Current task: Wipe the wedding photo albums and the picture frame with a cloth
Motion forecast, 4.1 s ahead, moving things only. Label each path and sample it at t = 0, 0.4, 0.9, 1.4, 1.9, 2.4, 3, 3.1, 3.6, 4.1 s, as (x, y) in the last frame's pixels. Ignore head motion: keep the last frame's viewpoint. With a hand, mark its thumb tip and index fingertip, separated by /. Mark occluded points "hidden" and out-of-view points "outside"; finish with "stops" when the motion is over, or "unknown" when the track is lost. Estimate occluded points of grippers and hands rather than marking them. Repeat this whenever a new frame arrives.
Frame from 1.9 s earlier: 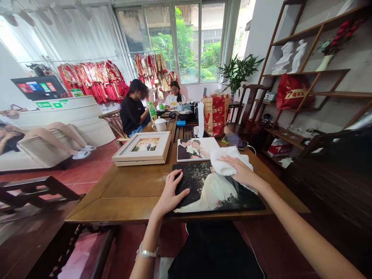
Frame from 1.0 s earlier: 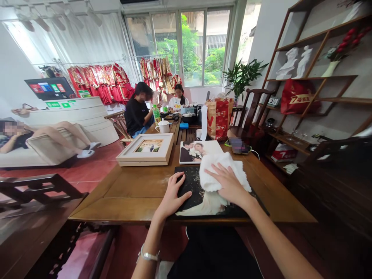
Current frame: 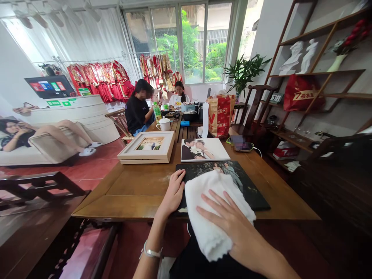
white cloth: (216, 211) (220, 181) (244, 195) (236, 168) (249, 189) (216, 192) (193, 161) (191, 161) (211, 174) (246, 182)
right hand: (229, 237)/(197, 209) (216, 197)/(203, 175) (257, 220)/(226, 194) (239, 181)/(221, 167) (256, 205)/(237, 189) (227, 214)/(198, 194) (192, 169)/(185, 160) (189, 168)/(181, 159) (209, 193)/(194, 172) (251, 204)/(226, 181)

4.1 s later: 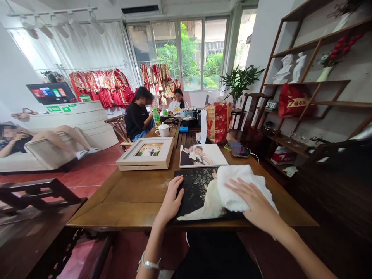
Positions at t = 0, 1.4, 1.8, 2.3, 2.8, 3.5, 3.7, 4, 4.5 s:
white cloth: (244, 188) (243, 193) (243, 191) (222, 201) (239, 176) (224, 220) (242, 189) (215, 179) (231, 199)
right hand: (250, 211)/(224, 187) (252, 211)/(232, 192) (251, 203)/(237, 190) (239, 227)/(206, 202) (245, 193)/(228, 175) (239, 251)/(207, 219) (246, 210)/(223, 186) (213, 195)/(196, 176) (248, 227)/(214, 201)

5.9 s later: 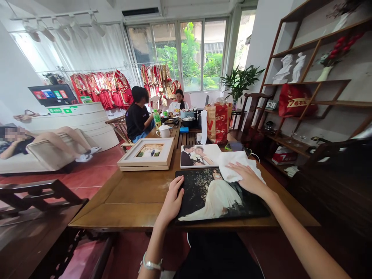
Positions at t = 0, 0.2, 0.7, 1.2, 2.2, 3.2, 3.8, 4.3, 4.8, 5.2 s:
white cloth: (239, 167) (255, 191) (234, 172) (225, 219) (217, 196) (240, 203) (240, 180) (242, 179) (246, 186) (244, 191)
right hand: (244, 181)/(226, 167) (266, 217)/(236, 190) (236, 187)/(217, 172) (252, 246)/(210, 220) (232, 219)/(205, 199) (263, 229)/(228, 206) (251, 199)/(227, 182) (253, 197)/(232, 181) (259, 209)/(230, 186) (259, 212)/(231, 193)

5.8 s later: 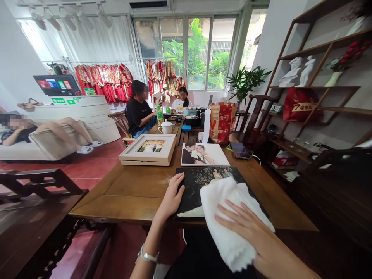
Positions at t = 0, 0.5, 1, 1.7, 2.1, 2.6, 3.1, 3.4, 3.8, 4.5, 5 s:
white cloth: (234, 219) (231, 170) (233, 218) (210, 194) (233, 191) (217, 217) (206, 165) (192, 165) (236, 172) (250, 217) (235, 170)
right hand: (246, 241)/(217, 218) (232, 185)/(216, 171) (245, 237)/(221, 223) (222, 219)/(192, 194) (238, 213)/(215, 190) (241, 255)/(199, 219) (202, 173)/(197, 171) (191, 174)/(184, 168) (239, 185)/(226, 171) (255, 240)/(236, 217) (232, 181)/(220, 168)

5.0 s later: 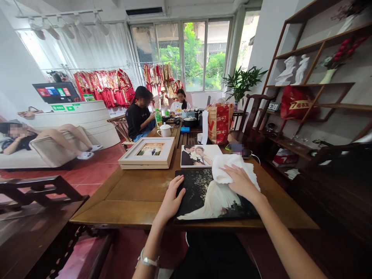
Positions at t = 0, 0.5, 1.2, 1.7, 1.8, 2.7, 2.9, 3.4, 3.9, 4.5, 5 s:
white cloth: (234, 170) (242, 207) (218, 217) (227, 171) (219, 171) (206, 196) (210, 212) (202, 167) (210, 166) (219, 222) (220, 178)
right hand: (232, 182)/(219, 169) (249, 224)/(232, 211) (234, 245)/(200, 216) (227, 185)/(213, 170) (218, 185)/(205, 169) (205, 218)/(187, 192) (222, 247)/(190, 212) (197, 171)/(195, 172) (209, 174)/(206, 172) (236, 258)/(199, 219) (221, 195)/(203, 176)

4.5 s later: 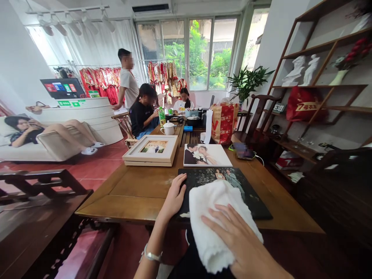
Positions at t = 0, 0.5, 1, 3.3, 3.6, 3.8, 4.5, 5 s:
white cloth: (222, 222) (223, 178) (243, 203) (226, 189) (246, 189) (231, 172) (244, 184) (237, 207)
left hand: (184, 185)/(188, 177) (184, 186)/(188, 176) (185, 185)/(188, 176) (184, 182)/(188, 171) (187, 179)/(191, 169) (187, 178)/(191, 169) (186, 182)/(189, 173) (186, 182)/(189, 174)
right hand: (239, 257)/(202, 218) (224, 195)/(206, 175) (259, 225)/(231, 206) (224, 208)/(213, 200) (257, 204)/(241, 193) (238, 188)/(220, 170) (247, 197)/(231, 180) (240, 236)/(222, 208)

